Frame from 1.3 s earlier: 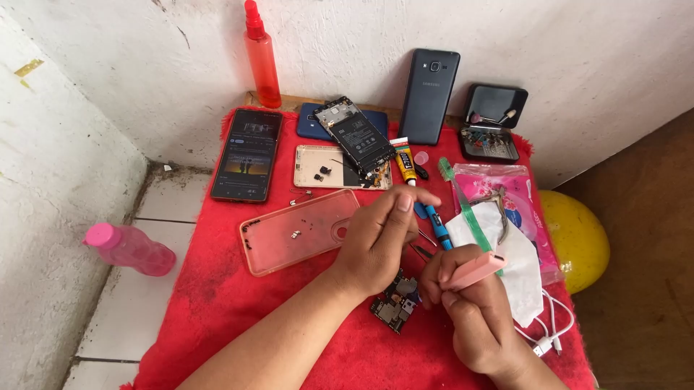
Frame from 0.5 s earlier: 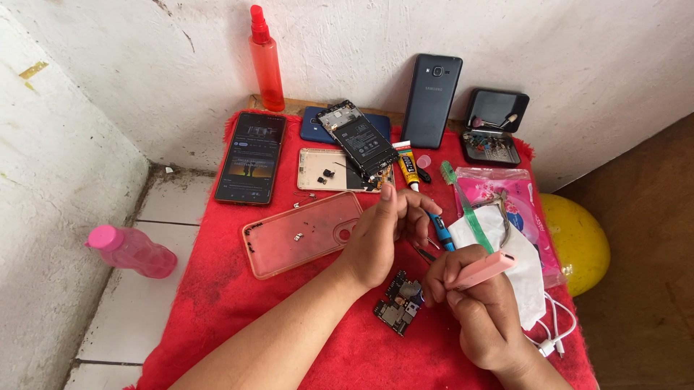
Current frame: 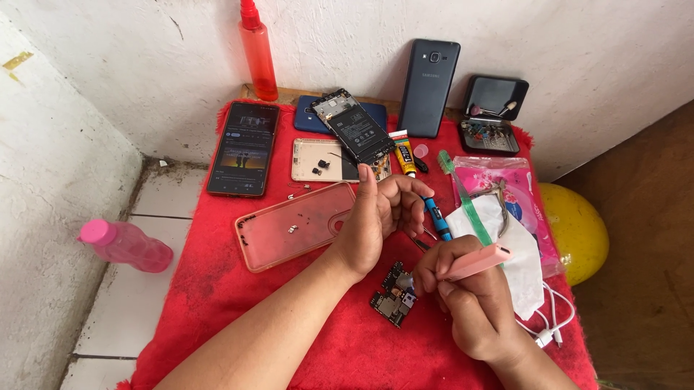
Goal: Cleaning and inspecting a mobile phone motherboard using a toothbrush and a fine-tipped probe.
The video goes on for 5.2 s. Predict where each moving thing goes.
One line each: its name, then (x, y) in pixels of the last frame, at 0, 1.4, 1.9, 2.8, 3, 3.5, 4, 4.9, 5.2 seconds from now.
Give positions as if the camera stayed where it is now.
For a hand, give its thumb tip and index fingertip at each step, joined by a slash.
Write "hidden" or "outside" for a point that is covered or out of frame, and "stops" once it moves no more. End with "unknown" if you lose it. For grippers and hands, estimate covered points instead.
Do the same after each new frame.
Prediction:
pink pen-shaped electric tool: (470, 265) (476, 263) (470, 265) (470, 257) (470, 257) (461, 253) (457, 256) (451, 260) (448, 268)
left hand: (359, 168)/(431, 198) (356, 166)/(432, 195) (354, 166)/(429, 194) (351, 164)/(428, 191) (351, 165)/(427, 190) (352, 164)/(425, 189) (346, 163)/(424, 186) (344, 160)/(425, 184) (342, 159)/(424, 183)
right hand: (446, 279)/(441, 274) (455, 279)/(447, 272) (445, 274)/(439, 269) (445, 270)/(442, 262) (440, 268)/(440, 263) (434, 260)/(435, 254) (429, 264)/(428, 259) (424, 271)/(422, 265) (421, 281)/(418, 278)

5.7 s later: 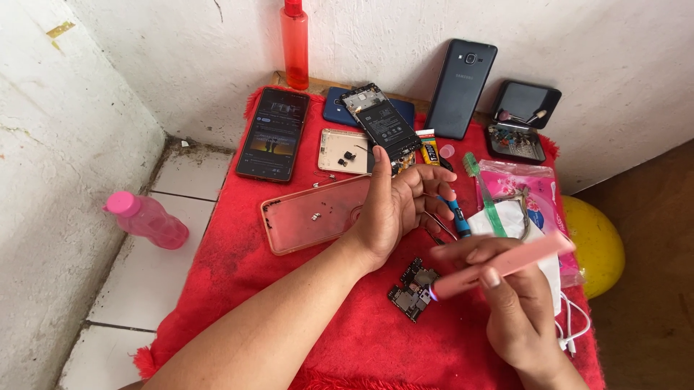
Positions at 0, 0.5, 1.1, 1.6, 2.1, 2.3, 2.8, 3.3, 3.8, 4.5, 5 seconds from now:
pink pen-shaped electric tool: (501, 266) (500, 270) (485, 285) (477, 288) (473, 288) (479, 281) (478, 275) (464, 276) (460, 289) (481, 280) (486, 272)
right hand: (492, 270)/(470, 262) (486, 269)/(481, 259) (473, 284)/(463, 278) (467, 286)/(453, 284) (464, 287)/(452, 284) (468, 279)/(460, 280) (465, 274)/(457, 265) (451, 277)/(444, 275) (450, 288)/(440, 285) (470, 274)/(463, 279) (475, 266)/(466, 266)

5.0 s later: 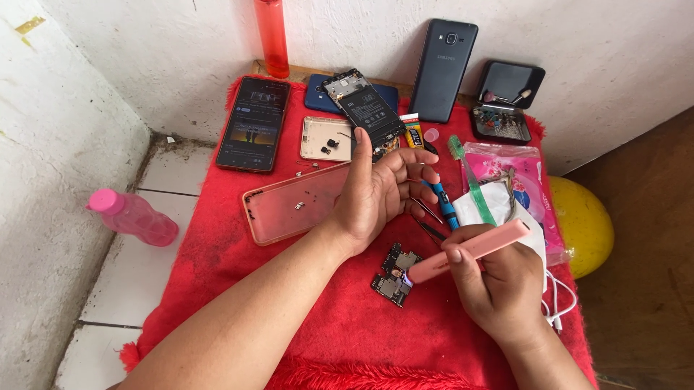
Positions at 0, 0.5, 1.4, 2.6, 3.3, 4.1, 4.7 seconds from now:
right hand: (456, 247)/(448, 247) (450, 253)/(443, 254) (450, 253)/(444, 244) (453, 245)/(444, 245) (461, 244)/(457, 252) (447, 260)/(441, 256) (439, 255)/(435, 244)

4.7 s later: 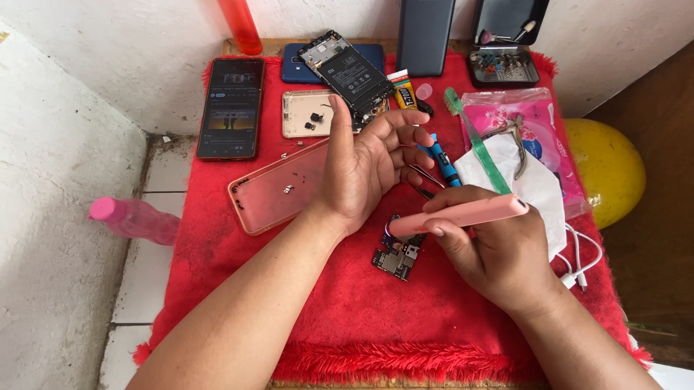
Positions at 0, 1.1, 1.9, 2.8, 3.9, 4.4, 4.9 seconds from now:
pink pen-shaped electric tool: (458, 216) (474, 223) (444, 243) (482, 226) (498, 189) (498, 186) (495, 197)
left hand: (330, 100)/(429, 121) (330, 101)/(430, 122) (332, 102)/(429, 121) (332, 101)/(430, 122) (332, 102)/(429, 121) (331, 101)/(429, 122) (365, 107)/(439, 150)
right hand: (434, 223)/(430, 211) (454, 218)/(451, 219) (422, 245)/(411, 236) (469, 212)/(443, 218) (468, 209)/(480, 180) (468, 206)/(485, 177) (461, 185)/(485, 163)

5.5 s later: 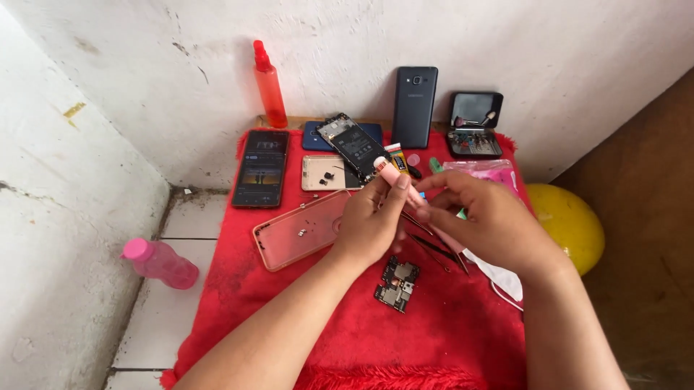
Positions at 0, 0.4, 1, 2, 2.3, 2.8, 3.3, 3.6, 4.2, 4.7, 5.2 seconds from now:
pink pen-shaped electric tool: (419, 204) (450, 206) (454, 213) (454, 213) (454, 213) (454, 213) (454, 213) (454, 213) (457, 208) (473, 201) (459, 196)
phone motherboard: (397, 285) (397, 285) (397, 285) (398, 287) (404, 241) (391, 252) stops
small translucent pink cap: (413, 159) (413, 159) (413, 159) (413, 159) (413, 159) (413, 159) (413, 159) (413, 159) (413, 159) (405, 157) (397, 154)
left hand: (405, 179)/(413, 196) (393, 194)/(378, 220) (393, 188)/(382, 222) (375, 180)/(386, 205) (356, 173)/(388, 198) (347, 166)/(381, 188) (373, 177)/(388, 194) (372, 176)/(387, 195) (401, 197)/(393, 196) (417, 154)/(411, 153) (407, 162)/(403, 140)
right hand: (415, 211)/(412, 200) (448, 218)/(457, 204) (469, 216)/(472, 212) (418, 294)/(406, 273) (427, 247)/(420, 225) (448, 195)/(435, 212) (460, 203)/(462, 194) (460, 201)/(463, 194) (443, 201)/(450, 198) (446, 208)/(459, 206) (445, 202)/(455, 200)

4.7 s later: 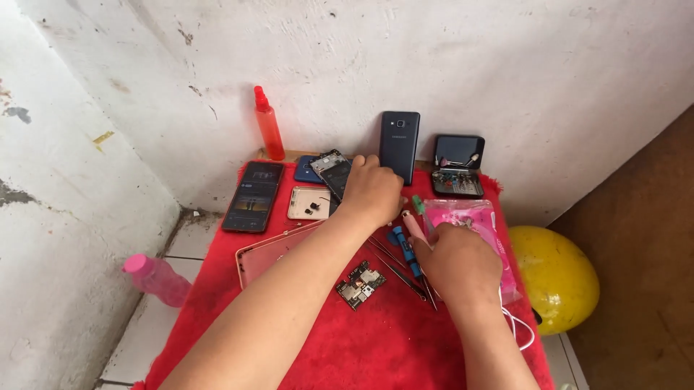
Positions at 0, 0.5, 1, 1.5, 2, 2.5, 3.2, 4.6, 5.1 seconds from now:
pink pen-shaped electric tool: (422, 241) (417, 234) (377, 225) (379, 233) (429, 226) (411, 238) (410, 247) stops
phone motherboard: (360, 284) (360, 284) (360, 284) (360, 284) (360, 284) (367, 277) (370, 283) (358, 245) (353, 241)
small translucent pink cap: (376, 196) (369, 192) (354, 209) (361, 219) (422, 196) (406, 217) (403, 218) (403, 218) hidden
thin metal probe: (398, 274) (398, 274) (398, 274) (398, 274) (398, 274) (398, 274) (398, 274) (429, 211) (436, 219)
left hand: (398, 193)/(393, 192) (380, 200)/(378, 180) (351, 211)/(359, 199) (361, 217)/(361, 207) (374, 246)/(361, 240) (382, 295)/(351, 266) (375, 303)/(358, 266) (355, 226)/(368, 223) (370, 245)/(369, 231)
right hand: (412, 246)/(429, 245) (416, 241)/(430, 239) (395, 237)/(402, 228) (392, 245)/(395, 231) (430, 230)/(447, 231) (416, 244)/(420, 250) (416, 250)/(417, 252) (431, 208)/(411, 202) (434, 219)/(411, 198)

